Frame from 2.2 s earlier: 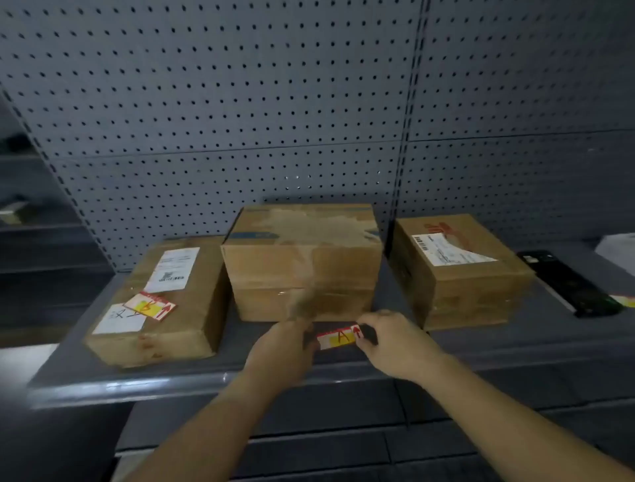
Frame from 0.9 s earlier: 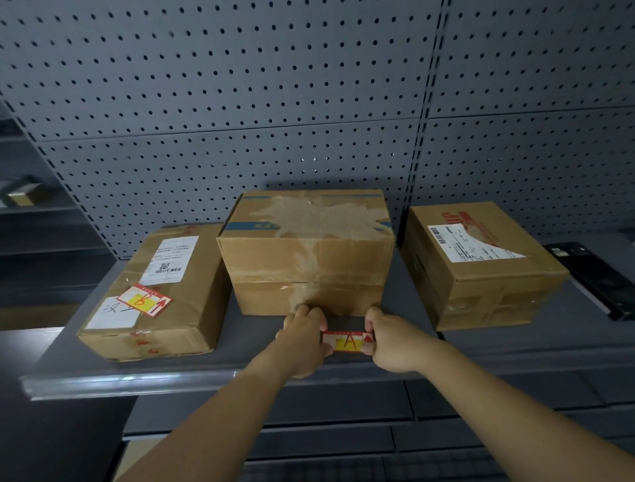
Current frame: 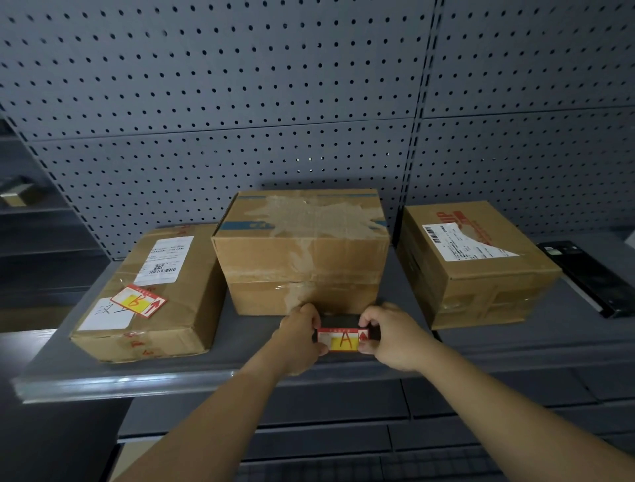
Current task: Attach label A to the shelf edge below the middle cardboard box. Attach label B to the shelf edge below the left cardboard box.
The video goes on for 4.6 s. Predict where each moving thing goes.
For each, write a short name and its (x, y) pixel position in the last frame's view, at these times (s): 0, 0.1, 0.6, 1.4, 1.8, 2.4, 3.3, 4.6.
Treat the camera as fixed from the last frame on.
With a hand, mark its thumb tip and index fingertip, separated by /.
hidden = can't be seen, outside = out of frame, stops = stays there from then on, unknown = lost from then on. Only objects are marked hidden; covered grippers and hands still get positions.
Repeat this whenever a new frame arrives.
red and yellow label A: (343, 339) (343, 338) (345, 327) (258, 422) (153, 417) (152, 388) (143, 388) (151, 387)
left hand: (326, 346)/(318, 328) (326, 342)/(319, 326) (321, 320)/(320, 314) (170, 473)/(174, 426) (90, 438)/(103, 399) (99, 423)/(115, 394) (108, 399)/(119, 389) (119, 299)/(138, 277)
right hand: (356, 346)/(358, 327) (356, 345)/(357, 331) (364, 324)/(363, 325) (285, 420)/(282, 426) (174, 411)/(167, 417) (170, 388)/(164, 388) (161, 380)/(155, 379) (134, 312)/(153, 303)

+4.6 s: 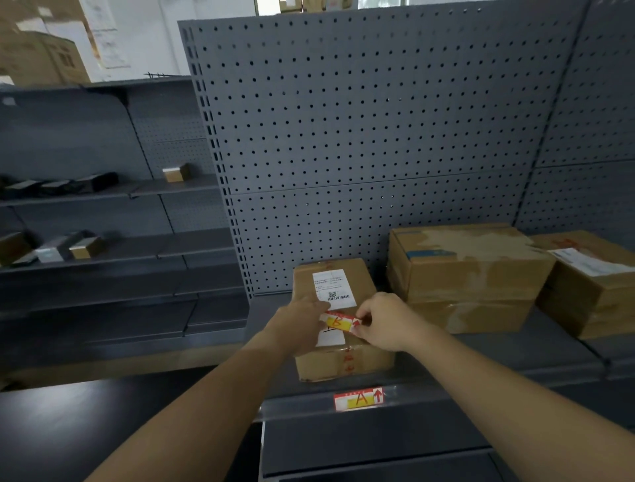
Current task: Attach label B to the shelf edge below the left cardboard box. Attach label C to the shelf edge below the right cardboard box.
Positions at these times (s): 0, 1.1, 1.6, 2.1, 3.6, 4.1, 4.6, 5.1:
red and yellow label B: (340, 321) (494, 321) (553, 347) (540, 359) (508, 378) stops
left hand: (323, 319)/(329, 301) (440, 326)/(441, 301) (523, 380)/(519, 363) (485, 406)/(495, 387) (614, 316)/(601, 306) outside outside outside
right hand: (351, 328)/(354, 322) (522, 328)/(522, 325) (586, 351)/(587, 349) (574, 360)/(575, 358) outside outside outside outside

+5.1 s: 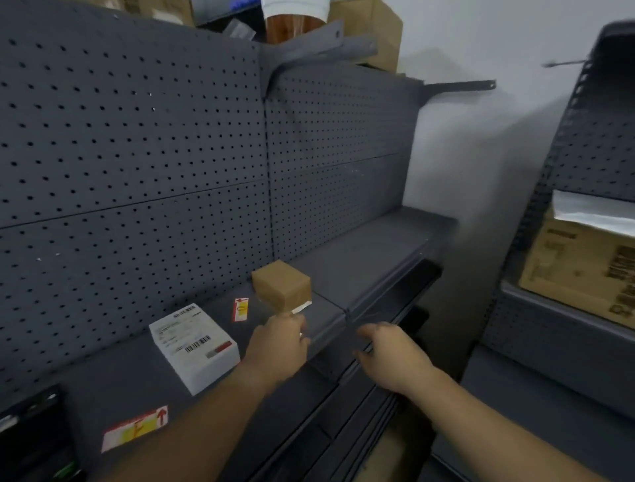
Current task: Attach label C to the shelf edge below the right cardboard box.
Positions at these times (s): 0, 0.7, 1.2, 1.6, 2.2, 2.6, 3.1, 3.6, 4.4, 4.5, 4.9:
red and yellow label C: (282, 331) (284, 329) (285, 332) (285, 330) (231, 318) outside hidden hidden outside outside outside
left hand: (309, 333)/(305, 329) (275, 333)/(283, 328) (282, 331)/(270, 324) (280, 328)/(275, 320) (208, 363)/(173, 352) outside unknown
right hand: (354, 351)/(355, 332) (292, 332)/(312, 331) (296, 329)/(299, 323) (297, 319)/(297, 316) (252, 307)/(256, 304) outside unknown

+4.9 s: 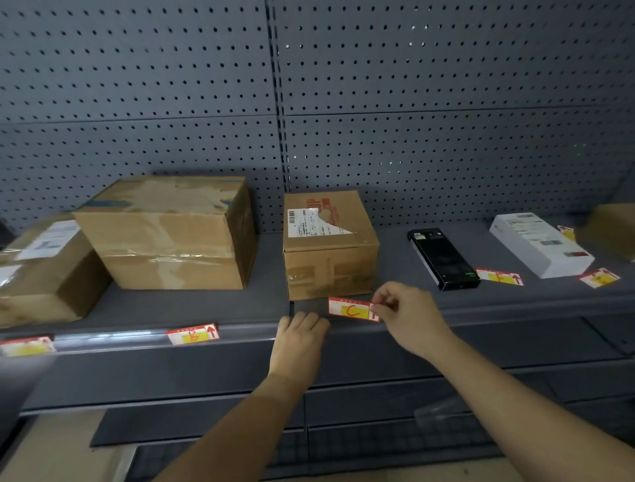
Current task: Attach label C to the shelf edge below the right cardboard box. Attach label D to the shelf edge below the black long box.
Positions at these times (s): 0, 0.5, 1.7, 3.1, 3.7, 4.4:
red and yellow label C: (353, 309) (343, 325) stops
left hand: (316, 353)/(324, 340) (321, 344)/(327, 327) (311, 306)/(304, 286) outside (619, 229)/(610, 223) (580, 236)/(568, 228)
right hand: (373, 307)/(374, 308) (364, 316)/(361, 322) (347, 299)/(348, 292) outside outside (591, 213)/(570, 210)

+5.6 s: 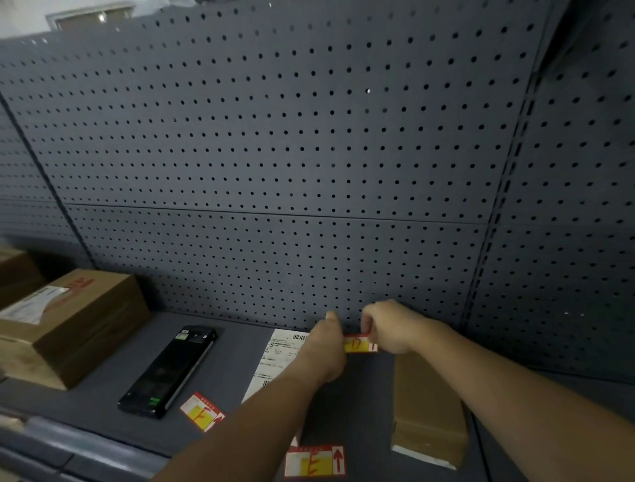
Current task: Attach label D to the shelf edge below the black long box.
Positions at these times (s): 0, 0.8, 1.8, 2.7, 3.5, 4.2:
red and yellow label D: (359, 344) (322, 346) outside (139, 425) (142, 452) (126, 464)
left hand: (337, 348)/(337, 327) (269, 373)/(271, 341) outside outside/(99, 452) outside/(73, 481) (73, 464)/(79, 460)
right hand: (374, 334)/(363, 332) (326, 353)/(321, 351) outside (111, 435)/(103, 432) (107, 448)/(110, 444) (103, 471)/(110, 466)

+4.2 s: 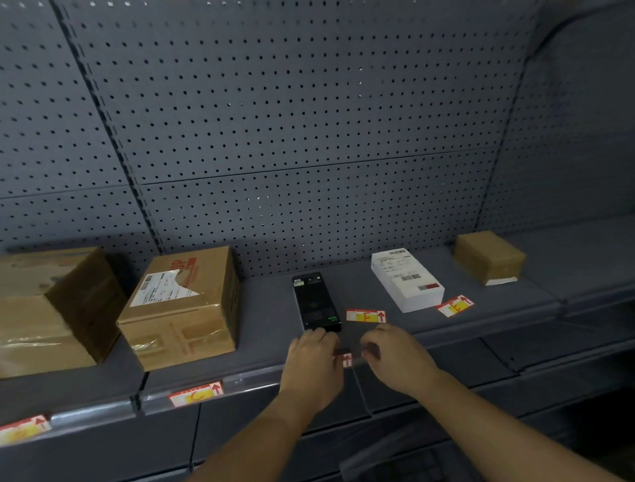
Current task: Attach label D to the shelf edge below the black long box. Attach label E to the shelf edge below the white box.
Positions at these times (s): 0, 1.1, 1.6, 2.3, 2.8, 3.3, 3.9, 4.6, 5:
red and yellow label E: (455, 306) (453, 307) (452, 312) (455, 304) (450, 319) (450, 319) (435, 334) (429, 341) (429, 341)
left hand: (337, 356)/(338, 353) (456, 303)/(452, 305) (458, 311)/(454, 307) (443, 317)/(440, 310) (427, 348)/(430, 328) (418, 358)/(424, 336) (425, 352)/(431, 346) (413, 321)/(409, 309) (365, 314)/(364, 310)
right hand: (363, 348)/(361, 348) (476, 297)/(469, 294) (474, 306)/(464, 295) (484, 295)/(486, 291) (479, 311)/(480, 309) (479, 312)/(480, 309) (464, 319)/(464, 321) (454, 312)/(442, 299) (399, 312)/(398, 306)

